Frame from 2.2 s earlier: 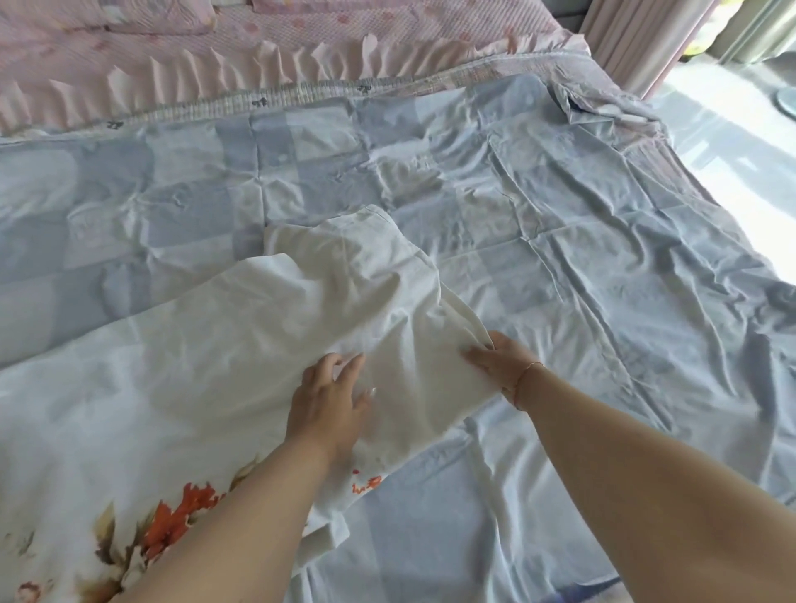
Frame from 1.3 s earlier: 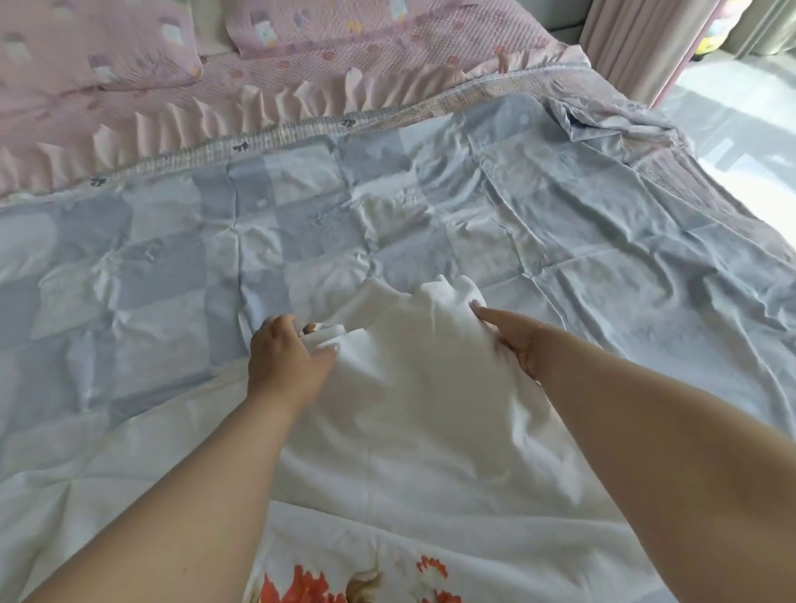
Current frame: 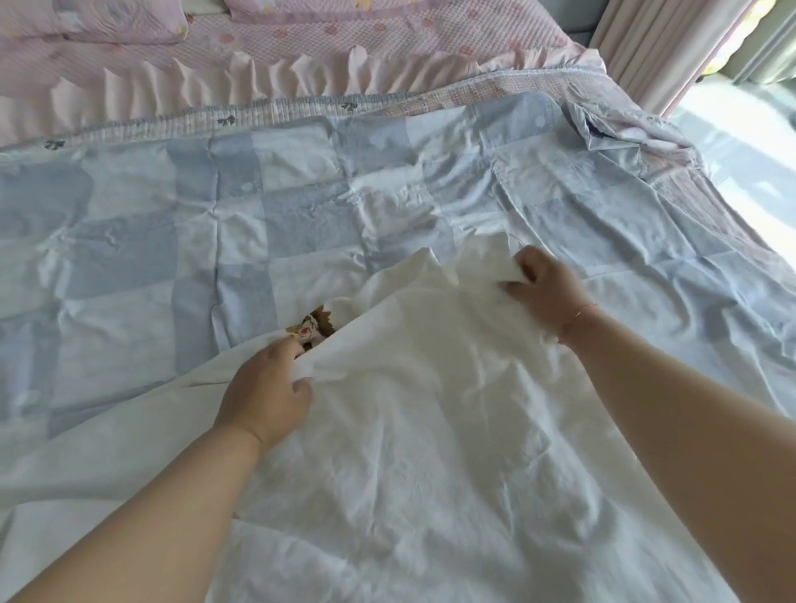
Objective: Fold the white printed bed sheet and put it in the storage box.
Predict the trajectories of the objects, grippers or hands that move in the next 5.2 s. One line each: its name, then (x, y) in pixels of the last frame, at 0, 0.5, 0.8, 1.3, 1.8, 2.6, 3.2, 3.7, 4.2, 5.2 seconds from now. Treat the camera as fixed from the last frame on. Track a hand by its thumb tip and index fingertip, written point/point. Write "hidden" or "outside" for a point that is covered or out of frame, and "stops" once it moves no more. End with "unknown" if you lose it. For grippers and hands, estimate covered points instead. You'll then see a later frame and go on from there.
white floral bed sheet: (354, 472) (379, 496) (387, 506) (379, 497) (377, 458) (340, 475) (321, 471) (263, 495) (226, 539) (279, 576)
left hand: (307, 376)/(301, 359) (430, 384)/(395, 329) (403, 382)/(349, 289) (391, 338)/(399, 300) (331, 306)/(306, 280) (127, 388)/(119, 403) (269, 443)/(246, 399) (131, 553)/(113, 530) (53, 505)/(51, 454) (113, 456)/(130, 464)
right hand: (501, 285)/(512, 279) (431, 382)/(435, 377) (448, 311)/(457, 329) (501, 260)/(507, 267) (554, 285)/(545, 339) (599, 362)/(624, 388) (433, 350)/(449, 308) (305, 445)/(344, 390) outside/(217, 587) outside

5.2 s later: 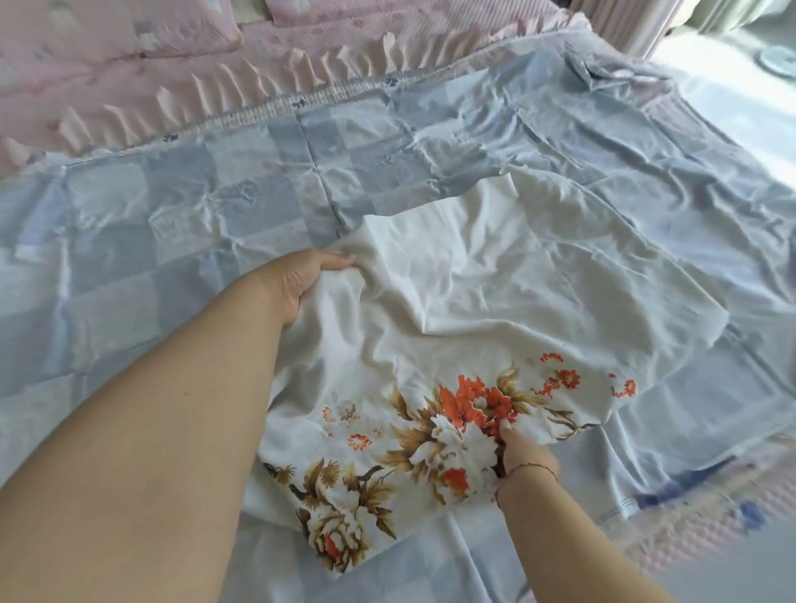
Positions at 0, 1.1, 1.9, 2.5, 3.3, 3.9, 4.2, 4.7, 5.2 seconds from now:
white floral bed sheet: (454, 342) (436, 108) hidden hidden outside outside (463, 1) outside (496, 279)
right hand: (503, 423)/(507, 448) outside unknown

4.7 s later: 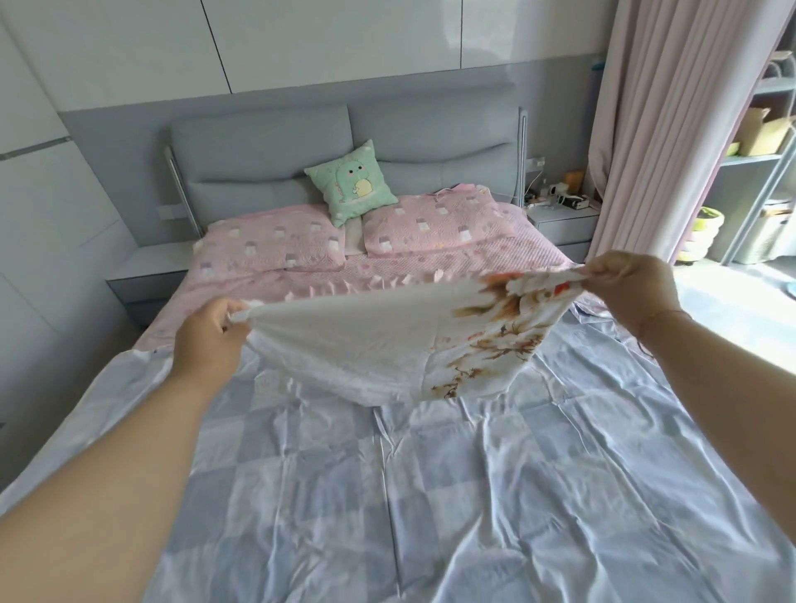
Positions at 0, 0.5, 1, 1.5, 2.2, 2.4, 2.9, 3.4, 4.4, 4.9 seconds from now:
white floral bed sheet: (410, 338) (418, 478) (418, 506) (417, 471) (419, 491) (420, 492) (431, 500) (417, 480) (404, 501) (403, 484)
left hand: (245, 321)/(247, 317) (251, 552)/(252, 545) (278, 484)/(276, 486) (313, 414)/(312, 411) (392, 469)/(372, 454) (390, 441)/(374, 420) (424, 464)/(406, 447) (382, 444)/(400, 439) (370, 519)/(367, 526) (336, 455)/(350, 465)
right hand: (578, 279)/(577, 270) (594, 494)/(592, 473) (572, 442)/(566, 439) (525, 388)/(516, 385) (447, 452)/(452, 427) (452, 458)/(468, 437) (435, 529)/(434, 551) (480, 458)/(472, 452) (473, 499)/(478, 499) (458, 446)/(459, 449)

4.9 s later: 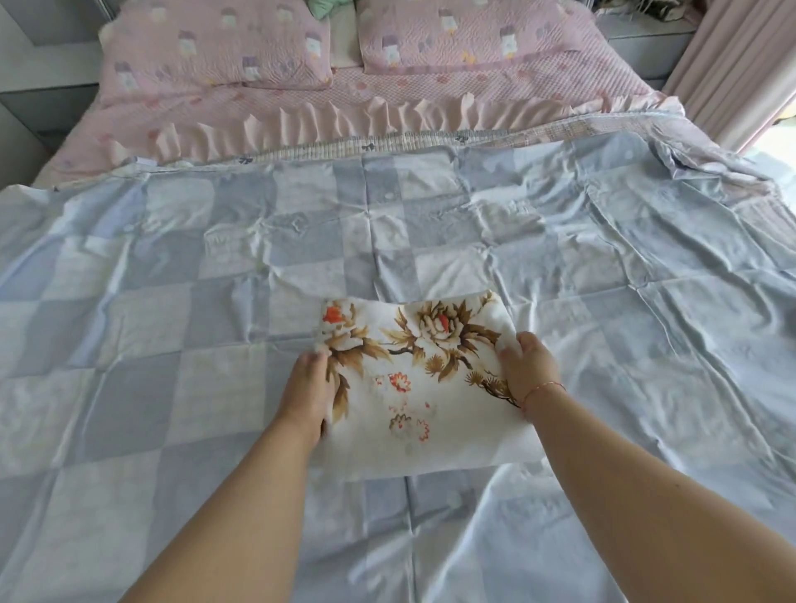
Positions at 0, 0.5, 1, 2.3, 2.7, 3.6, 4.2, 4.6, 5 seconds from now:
left hand: (321, 347)/(342, 360) (299, 359)/(322, 382) (383, 375)/(359, 345) outside unknown
right hand: (503, 341)/(502, 344) (503, 333)/(504, 344) (477, 343)/(502, 320) outside/(129, 429) unknown

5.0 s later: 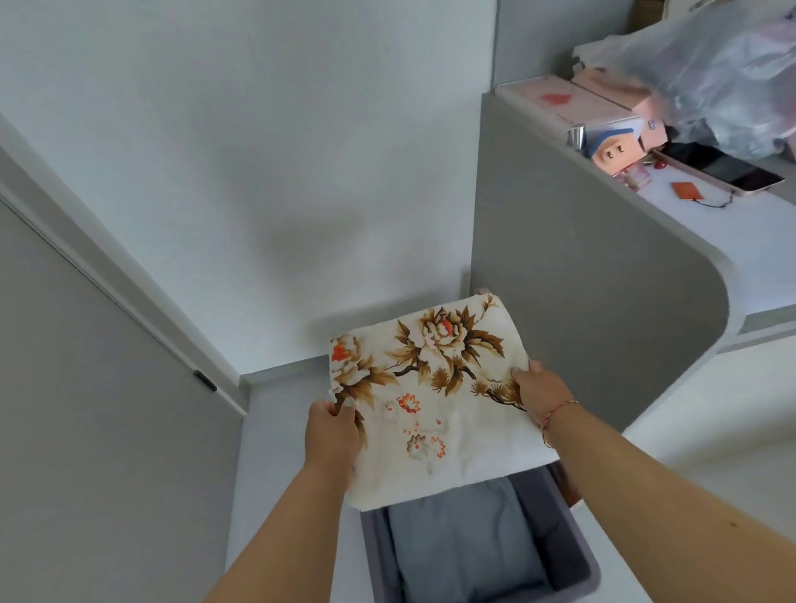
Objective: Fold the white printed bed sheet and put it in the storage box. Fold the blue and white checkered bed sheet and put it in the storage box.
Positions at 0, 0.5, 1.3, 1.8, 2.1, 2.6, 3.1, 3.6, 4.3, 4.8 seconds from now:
white floral bed sheet: (435, 400) (433, 429) (432, 444) stops
left hand: (343, 397)/(345, 410) (381, 432)/(381, 436) (418, 436)/(403, 416) (421, 443)/(401, 428) (426, 452)/(402, 440) (424, 434)/(411, 437) (423, 370)/(415, 383) (536, 295)/(515, 321) outside unknown
right hand: (513, 366)/(519, 368) (470, 410)/(475, 406) (437, 428)/(438, 402) (446, 439)/(455, 417) (447, 446)/(458, 424) (445, 423)/(453, 430) (449, 332)/(453, 358) (579, 230)/(578, 270) unknown

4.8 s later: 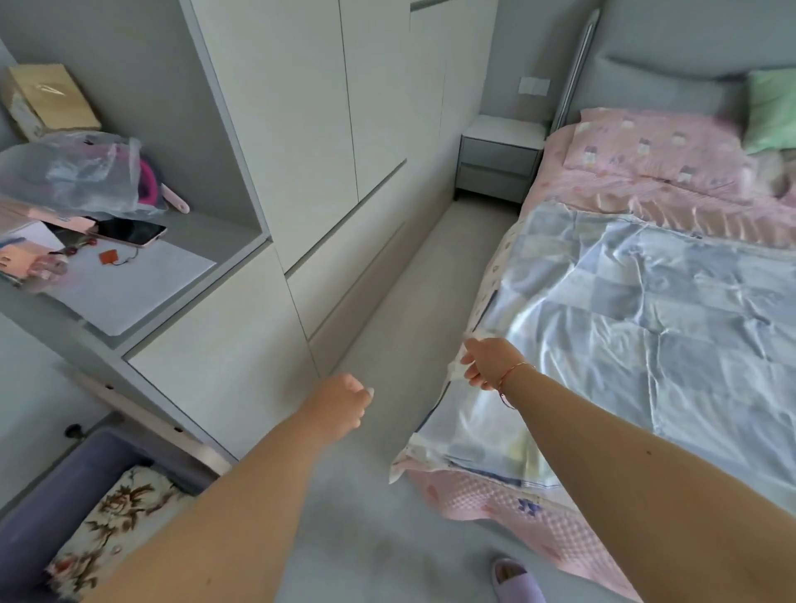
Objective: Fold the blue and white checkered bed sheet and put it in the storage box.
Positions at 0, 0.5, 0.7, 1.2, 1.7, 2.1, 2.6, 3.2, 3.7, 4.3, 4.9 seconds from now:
blue and white checkered bed sheet: (659, 342) (659, 342) (659, 342) (593, 328) (582, 329) (560, 307) (567, 344) (711, 356) outside outside outside
left hand: (368, 391)/(363, 402) (450, 434)/(451, 441) (465, 440)/(452, 451) (438, 425)/(430, 438) (398, 423)/(405, 430) (397, 401)/(397, 392) (414, 358)/(420, 369) (570, 355)/(556, 358) outside outside outside
right hand: (466, 340)/(463, 361) (514, 365)/(519, 386) (514, 384)/(518, 399) (511, 414)/(527, 429) (505, 404)/(518, 417) (447, 348)/(433, 335) (467, 321)/(467, 327) (605, 282)/(624, 283) outside outside outside

